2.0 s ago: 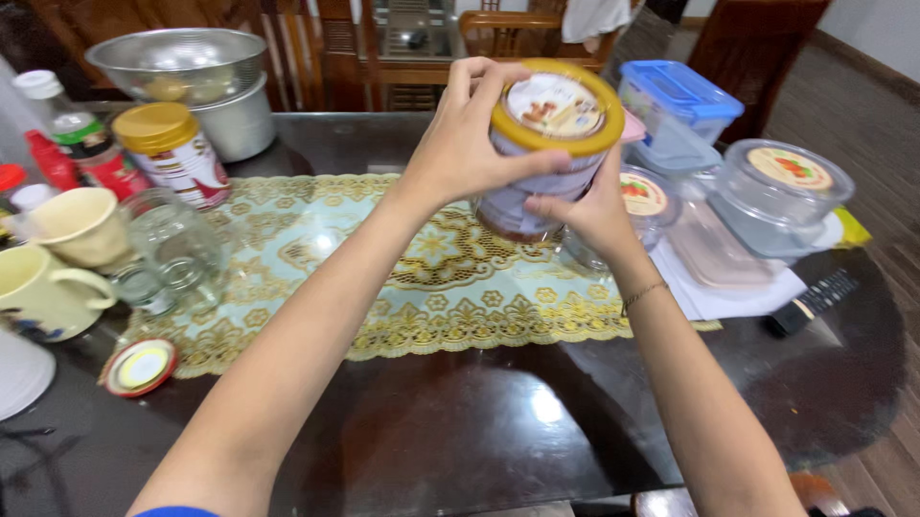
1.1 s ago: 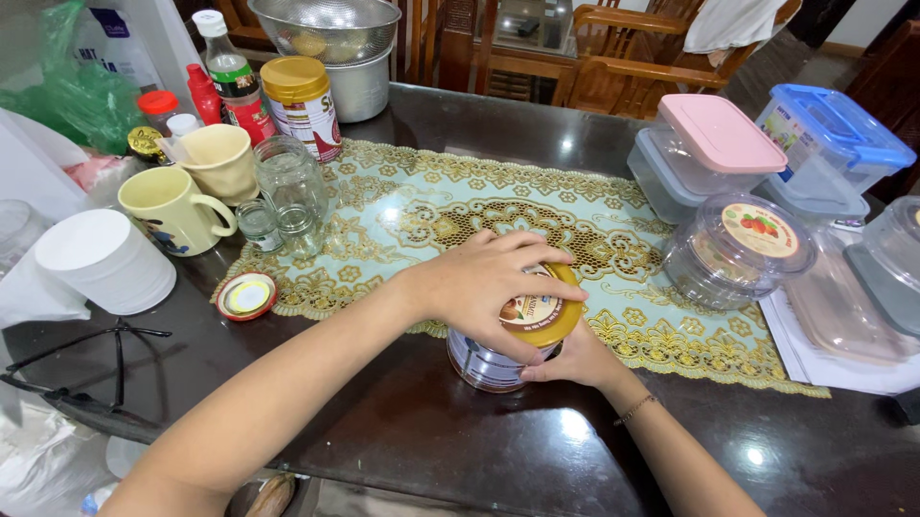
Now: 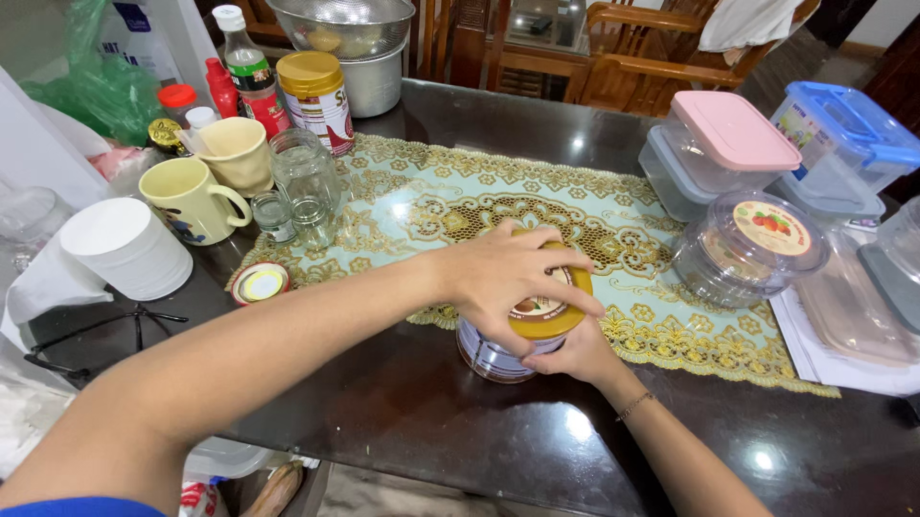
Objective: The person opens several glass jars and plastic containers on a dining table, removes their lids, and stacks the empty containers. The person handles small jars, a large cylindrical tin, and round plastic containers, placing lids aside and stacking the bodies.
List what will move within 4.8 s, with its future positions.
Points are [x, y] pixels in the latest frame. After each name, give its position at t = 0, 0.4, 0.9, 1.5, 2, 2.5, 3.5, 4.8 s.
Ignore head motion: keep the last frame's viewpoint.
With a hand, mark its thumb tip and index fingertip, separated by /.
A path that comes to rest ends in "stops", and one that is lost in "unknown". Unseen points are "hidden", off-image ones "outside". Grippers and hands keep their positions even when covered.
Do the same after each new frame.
large cylindrical tin: [507, 339] [506, 334] [505, 334] [510, 332] [514, 336] [511, 330] [511, 332] [522, 307]
yellow plastic tin lid: [542, 292] [540, 283] [536, 285] [541, 285] [539, 289] [531, 284] [529, 283] [435, 223]
left hand: [518, 354]/[596, 314] [532, 350]/[594, 299] [528, 350]/[592, 303] [536, 356]/[599, 284] [509, 355]/[578, 297] [581, 331]/[591, 268] [609, 310]/[600, 245] [406, 189]/[457, 189]
right hand: [527, 364]/[531, 292] [525, 357]/[544, 270] [523, 359]/[537, 277] [525, 359]/[546, 270] [528, 363]/[545, 274] [524, 362]/[528, 287] [522, 356]/[531, 281] [528, 356]/[553, 264]

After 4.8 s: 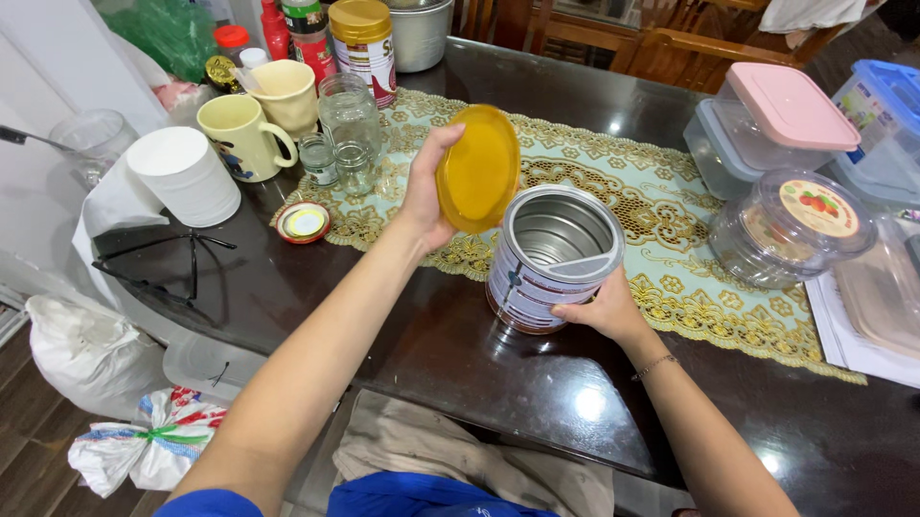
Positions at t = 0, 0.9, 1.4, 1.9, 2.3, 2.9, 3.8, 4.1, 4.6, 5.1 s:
large cylindrical tin: [551, 266] [535, 131] [440, 63] [405, 64] [411, 77] stops
yellow plastic tin lid: [479, 168] [417, 251] [401, 241] [409, 234] [401, 221] [361, 251] [367, 241] [339, 229] [321, 227] [307, 229]
left hand: [455, 129]/[503, 137] [379, 215]/[401, 210] [367, 200]/[373, 184] [382, 187]/[385, 172] [380, 176]/[383, 161] [324, 217]/[326, 205] [310, 231]/[278, 184] [318, 234]/[292, 185] [337, 236]/[304, 175] [528, 222]/[525, 183]
right hand: [553, 311]/[587, 226] [533, 178]/[577, 97] [438, 98]/[467, 25] [410, 97]/[425, 38] [429, 112]/[465, 51] [416, 195]/[404, 185] [379, 223]/[400, 208] [349, 213]/[376, 197] [377, 193]/[379, 186] [587, 191]/[582, 180]

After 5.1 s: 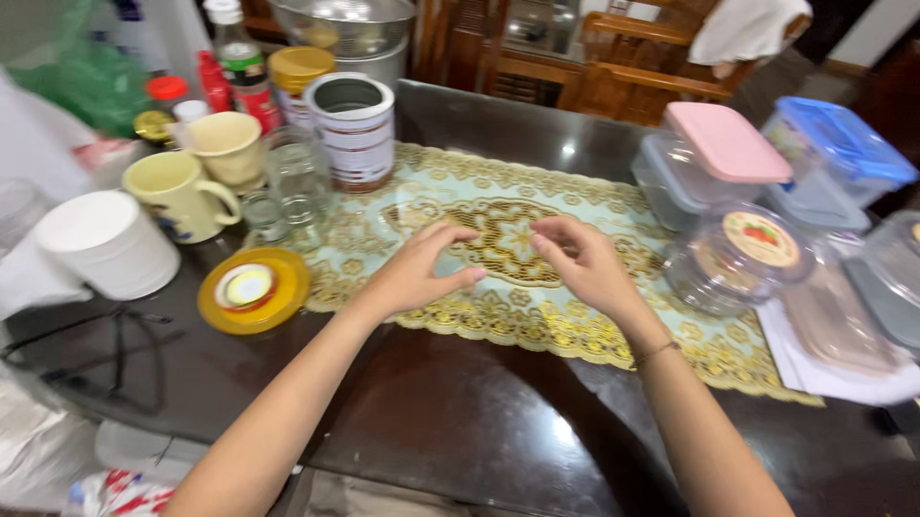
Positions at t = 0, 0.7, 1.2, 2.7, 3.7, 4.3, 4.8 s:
round clear plastic container body: [896, 264] [896, 264] [896, 264] [743, 213] [521, 318] stops
round clear lid with strawberry label: [908, 237] [908, 237] [908, 237] [772, 186] [519, 302] [526, 299] [529, 299]
left hand: [481, 277]/[476, 236] [663, 278]/[655, 238] [759, 283]/[737, 205] [684, 229]/[664, 142] [497, 374]/[538, 283] [522, 363]/[572, 308] [529, 363]/[572, 302]
right hand: [536, 242]/[531, 230] [830, 257]/[845, 240] [825, 255]/[867, 245] [743, 259]/[799, 195] [534, 374]/[566, 254] [532, 358]/[576, 252] [536, 359]/[574, 256]

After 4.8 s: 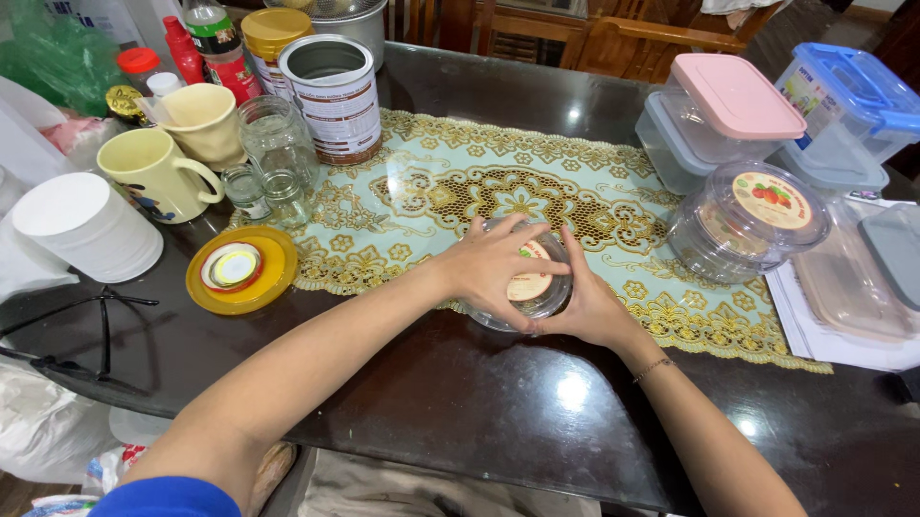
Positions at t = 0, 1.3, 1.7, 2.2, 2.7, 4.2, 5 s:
round clear lid with strawberry label: [520, 271] [517, 267] [515, 265] [516, 264] [515, 264] [512, 262] [491, 220]
left hand: [520, 337]/[565, 273] [541, 326]/[564, 246] [560, 312]/[549, 239] [527, 321]/[563, 252] [563, 305]/[543, 228] [548, 305]/[547, 228] [542, 217]/[529, 171]

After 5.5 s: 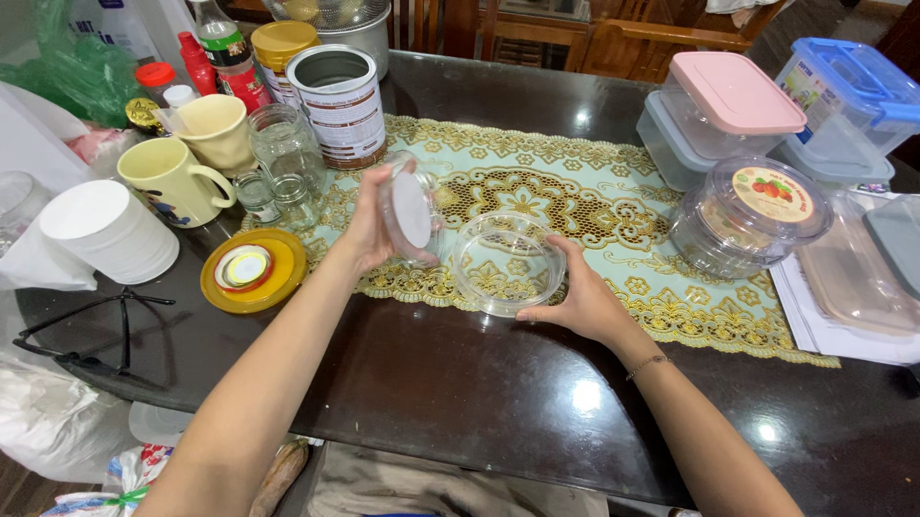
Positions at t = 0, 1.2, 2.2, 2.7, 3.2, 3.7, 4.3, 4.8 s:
yellow plastic tin lid: [253, 270] [253, 270] [253, 270] [253, 270] [253, 270] [253, 270] [253, 270] [240, 288]
nested small jar lids with red rim: [244, 267] [244, 267] [244, 267] [244, 267] [244, 267] [244, 267] [244, 267] [235, 283]
round clear plastic container body: [507, 264] [545, 233] [406, 181] [374, 190] stops
round clear lid with strawberry label: [410, 210] [441, 248] [410, 283] [410, 283] [403, 277] [434, 271] [421, 289] [347, 306]
left hand: [391, 172]/[412, 165] [451, 275]/[428, 229] [394, 336]/[388, 326] [394, 338]/[388, 328] [384, 325]/[378, 316] [393, 308]/[391, 297] [346, 280]/[313, 224] [280, 314]/[260, 240]
right hand: [519, 321]/[551, 236] [562, 276]/[575, 240] [421, 219]/[435, 186] [383, 236]/[401, 194] [402, 203]/[417, 170] [462, 238]/[458, 245] [447, 250]/[440, 244] [373, 266]/[373, 250]

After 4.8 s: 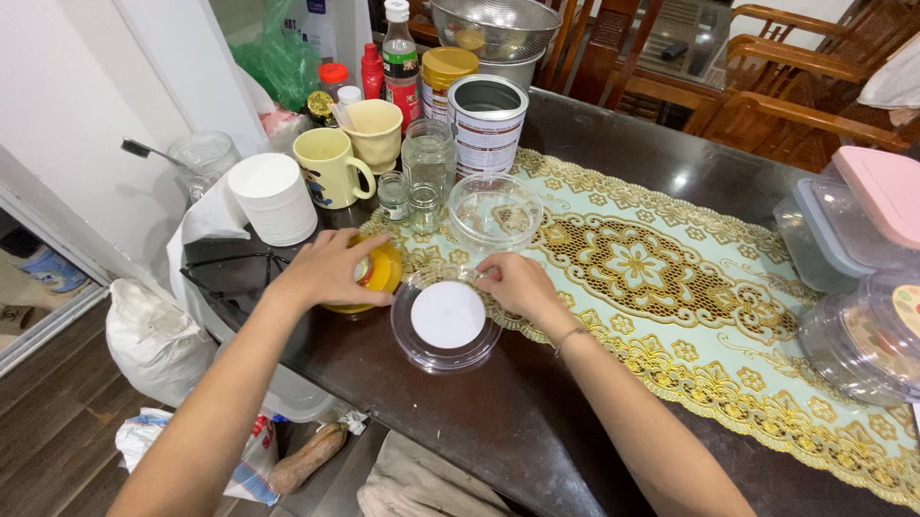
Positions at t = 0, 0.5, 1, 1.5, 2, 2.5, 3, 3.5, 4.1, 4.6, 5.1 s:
nested small jar lids with red rim: [356, 267] [346, 272] [339, 275] stops
round clear container with strawberry-label lid: [887, 319] [887, 319] [887, 319] [887, 319] outside outside [677, 340] [667, 353] stops
left hand: [388, 306]/[386, 235] [380, 310]/[378, 235] [565, 280]/[571, 217] [711, 290]/[707, 249] [684, 301]/[680, 267] [690, 323]/[689, 264] [651, 401]/[687, 293] [660, 425]/[709, 334] [679, 411]/[721, 347] [709, 404]/[717, 321] [656, 412]/[715, 344]
right hand: [477, 283]/[480, 268] [488, 278]/[492, 270] [719, 297]/[715, 274] outside [887, 336]/outside [861, 348]/outside [673, 403]/[694, 330] [654, 421]/[724, 319] [650, 411]/[743, 320] [655, 406]/[735, 320] [649, 409]/[726, 325]

